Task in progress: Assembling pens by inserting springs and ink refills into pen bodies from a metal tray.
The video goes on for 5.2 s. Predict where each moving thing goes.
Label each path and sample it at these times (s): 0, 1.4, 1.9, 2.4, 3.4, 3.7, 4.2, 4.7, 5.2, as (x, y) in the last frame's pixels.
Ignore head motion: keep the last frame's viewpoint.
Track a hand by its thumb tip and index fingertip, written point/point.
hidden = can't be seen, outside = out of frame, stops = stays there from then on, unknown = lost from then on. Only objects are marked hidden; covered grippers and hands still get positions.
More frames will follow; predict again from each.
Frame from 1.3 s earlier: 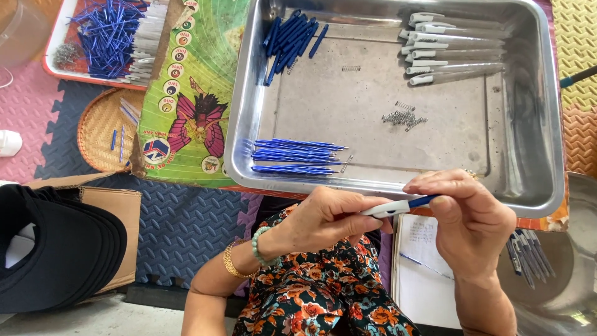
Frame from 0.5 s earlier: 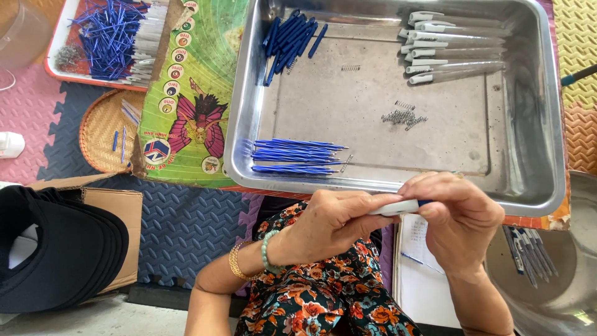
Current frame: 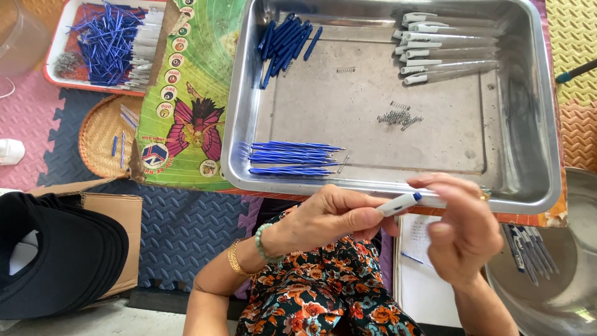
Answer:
white and clear pen body: (392, 206) outside (570, 223) (489, 260) stops
blue ink refill: hidden hidden hidden hidden (337, 151) (320, 159) (315, 136) (343, 150) (387, 159)
small metal spring: hidden hidden hidden hidden (406, 118) (426, 128) (400, 153) (404, 157) (403, 172)
left hand: (376, 219)/(398, 207) (292, 220)/(288, 164) (253, 156)/(252, 122) (299, 139)/(302, 134) (324, 179)/(351, 142) (328, 173)/(337, 164) (320, 143)/(335, 124) (354, 161)/(360, 140) (394, 181)/(395, 154)
right hand: (428, 218)/(428, 192) outside outside (534, 117)/(535, 101) (417, 117)/(414, 104) (424, 135)/(430, 118) (403, 160)/(412, 125) (409, 160)/(415, 131) (403, 184)/(416, 171)

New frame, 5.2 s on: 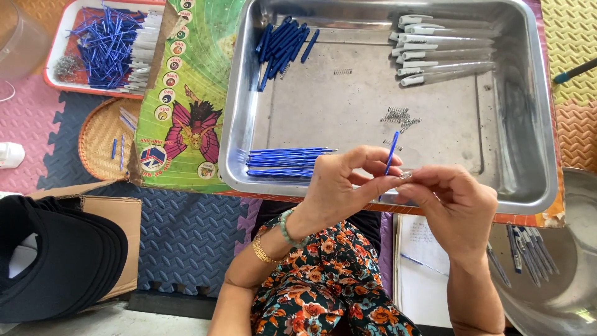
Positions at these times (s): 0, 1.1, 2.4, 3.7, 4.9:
blue ink refill: (389, 163) (379, 141) (378, 156) (298, 148) hidden
small metal spring: (405, 175) (424, 188) (388, 186) (335, 182) hidden
white and clear pen body: hidden hidden hidden (384, 208) (291, 197)
left hand: (396, 185)/(397, 159) (389, 159)/(385, 142) (389, 173)/(395, 151) (320, 168)/(319, 133) (301, 209)/(309, 181)
right hand: (405, 188)/(418, 175) (418, 193)/(423, 182) (384, 188)/(395, 180) (388, 224)/(390, 203) (338, 50)/(316, 39)

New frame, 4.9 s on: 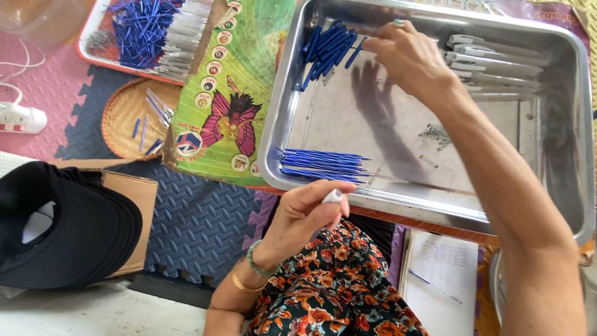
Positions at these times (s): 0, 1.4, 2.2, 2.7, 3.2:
white and clear pen body: (331, 199) (377, 211) (377, 212) (380, 214) (384, 211)
dark blue pen plunger: (355, 52) (434, 189) (429, 204) (430, 207) (413, 207)
left hand: (339, 212)/(352, 186) (383, 227)/(396, 197) (383, 229)/(398, 201) (384, 232)/(398, 202) (386, 227)/(398, 196)
right hand: (384, 60)/(364, 46) (437, 198)/(467, 171) (425, 211)/(425, 196) (416, 213)/(425, 201) (410, 215)/(421, 197)

